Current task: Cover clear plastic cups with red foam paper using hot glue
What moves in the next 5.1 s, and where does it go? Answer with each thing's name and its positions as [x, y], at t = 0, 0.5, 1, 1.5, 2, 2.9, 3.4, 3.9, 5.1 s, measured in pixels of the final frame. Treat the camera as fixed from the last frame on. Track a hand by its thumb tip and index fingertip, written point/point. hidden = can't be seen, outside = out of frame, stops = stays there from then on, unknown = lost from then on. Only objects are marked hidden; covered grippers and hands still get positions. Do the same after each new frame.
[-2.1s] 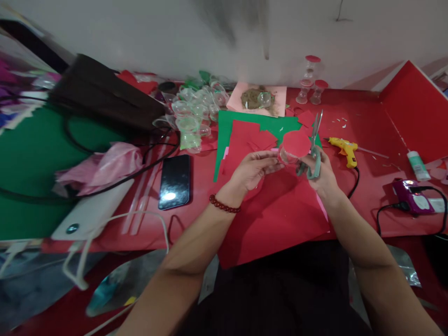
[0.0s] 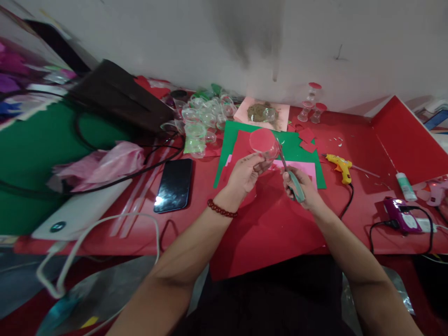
clear plastic cup hourglass with red foam ends: [265, 146] [262, 145] [282, 167] [284, 167] [285, 168] [265, 155] [265, 148] [266, 149] [261, 147]
scissors with gray-green handles: [288, 171] [288, 170] [303, 166] [304, 168] [306, 168] [310, 165] [291, 171] [293, 172] [289, 175]
left hand: [265, 158]/[263, 156] [264, 157]/[262, 153] [280, 170]/[277, 170] [279, 167]/[278, 162] [276, 166]/[274, 159] [260, 153]/[262, 151] [251, 140]/[262, 149] [252, 141]/[265, 149] [244, 136]/[258, 147]
right hand: [279, 172]/[283, 174] [281, 171]/[287, 172] [289, 171]/[295, 166] [287, 172]/[297, 165] [286, 169]/[296, 165] [289, 167]/[297, 163] [279, 174]/[281, 173] [282, 173]/[281, 175] [277, 177]/[280, 179]

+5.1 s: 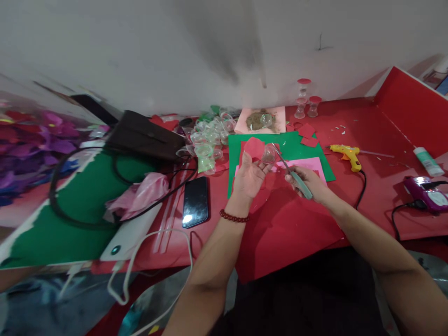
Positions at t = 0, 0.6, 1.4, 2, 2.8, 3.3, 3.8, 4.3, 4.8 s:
clear plastic cup hourglass with red foam ends: [262, 151] [262, 155] [265, 156] [263, 162] [268, 160] [282, 168] [287, 162] stops
scissors with gray-green handles: [290, 173] [294, 170] [294, 170] [299, 174] [309, 164] [324, 171] stops
left hand: [244, 145]/[259, 152] [257, 154]/[258, 152] [260, 156]/[259, 155] [259, 164]/[249, 134] [266, 161]/[260, 139] [280, 171]/[271, 145] [268, 154]/[280, 157] [273, 156]/[281, 159] [282, 169]/[283, 164]
right hand: [281, 177]/[286, 178] [284, 173]/[288, 173] [285, 175]/[287, 174] [290, 184]/[290, 178] [315, 171]/[313, 167] [288, 167]/[284, 156] [292, 173]/[292, 149] [290, 171]/[287, 155] [294, 166]/[292, 160]

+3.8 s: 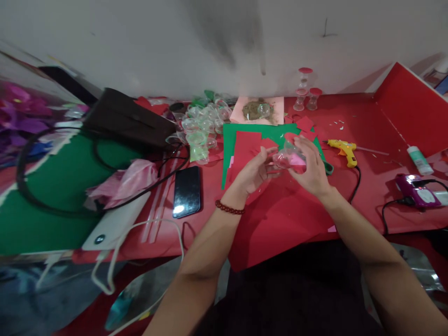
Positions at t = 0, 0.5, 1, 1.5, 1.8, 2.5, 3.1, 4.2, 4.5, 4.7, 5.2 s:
clear plastic cup hourglass with red foam ends: [284, 155] [282, 154] [284, 154] [286, 156] [286, 157] [281, 178] [280, 174] [284, 157] [280, 154] [278, 151] [270, 148]
scissors with gray-green handles: [325, 165] [325, 165] [325, 165] [325, 165] [325, 165] [325, 165] [325, 165] [325, 165] [325, 165] [325, 165] [310, 162]
left hand: [266, 145]/[277, 150] [271, 148]/[278, 151] [279, 162]/[280, 156] [281, 160]/[282, 153] [269, 145]/[277, 146] [285, 162]/[281, 166] [282, 162]/[277, 167] [284, 172]/[282, 150] [284, 170]/[280, 158] [281, 168]/[274, 158] [273, 165]/[269, 151]
right hand: [288, 166]/[290, 142] [286, 165]/[285, 148] [292, 160]/[290, 153] [296, 149]/[294, 152] [298, 148]/[299, 153] unknown

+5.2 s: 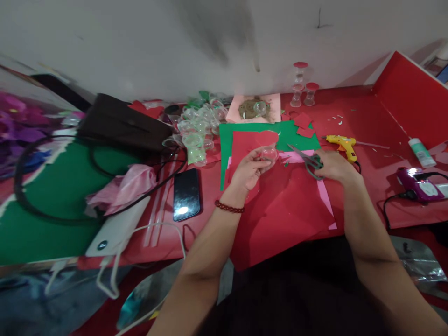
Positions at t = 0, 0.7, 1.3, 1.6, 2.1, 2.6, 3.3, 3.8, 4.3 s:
clear plastic cup hourglass with red foam ends: [267, 147] [256, 144] [257, 150] [257, 151] [257, 154] [257, 149] [277, 171] [287, 154] [278, 156]
scissors with gray-green handles: [307, 160] [299, 147] [287, 156] [287, 155] [288, 158] [300, 149] [297, 160] [297, 164] [298, 158]
left hand: [271, 164]/[266, 149] [265, 156]/[255, 150] [269, 159]/[257, 139] [268, 159]/[256, 139] [267, 159]/[256, 141] [266, 158]/[258, 146] [282, 171]/[284, 159] [274, 153]/[273, 152] [287, 169]/[282, 149]
right hand: [317, 170]/[313, 158] [283, 164]/[292, 145] [281, 169]/[281, 155] [282, 168]/[282, 159] [289, 168]/[285, 162] [287, 159]/[297, 149] [286, 168]/[291, 157] [283, 167]/[287, 160] [280, 164]/[290, 155]

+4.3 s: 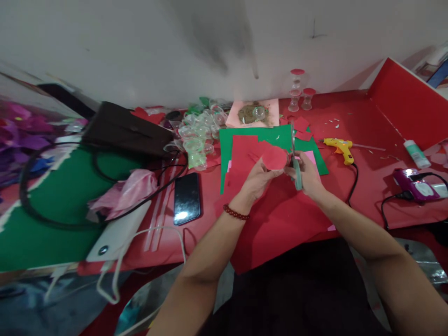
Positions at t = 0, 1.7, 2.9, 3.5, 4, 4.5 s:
clear plastic cup hourglass with red foam ends: [277, 160] [254, 156] [253, 156] [250, 152] [254, 147] [267, 152]
scissors with gray-green handles: [295, 161] hidden [286, 162] [289, 163] [297, 150] [307, 148]
left hand: [285, 172]/[280, 152] [262, 153]/[255, 138] [265, 158]/[258, 140] [260, 156]/[254, 137] [256, 150]/[259, 148] [260, 150]/[270, 160]

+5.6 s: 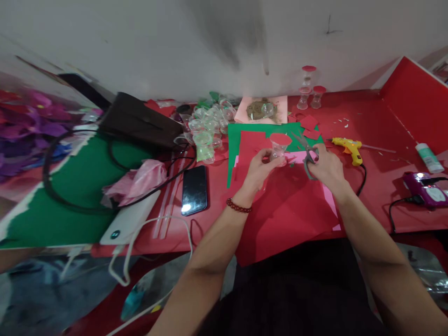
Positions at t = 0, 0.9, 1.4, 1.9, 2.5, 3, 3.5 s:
clear plastic cup hourglass with red foam ends: [279, 148] [291, 153] [288, 148] [295, 145] [335, 73] [321, 76] [325, 76]
left hand: [283, 158]/[276, 154] [284, 155]/[281, 157] [277, 152]/[279, 149] [282, 161]/[278, 148] [275, 162]/[283, 155] [273, 163]/[283, 155] [274, 164]/[284, 159]
right hand: [306, 160]/[311, 149] [299, 152]/[295, 155] [297, 154]/[303, 154] unknown

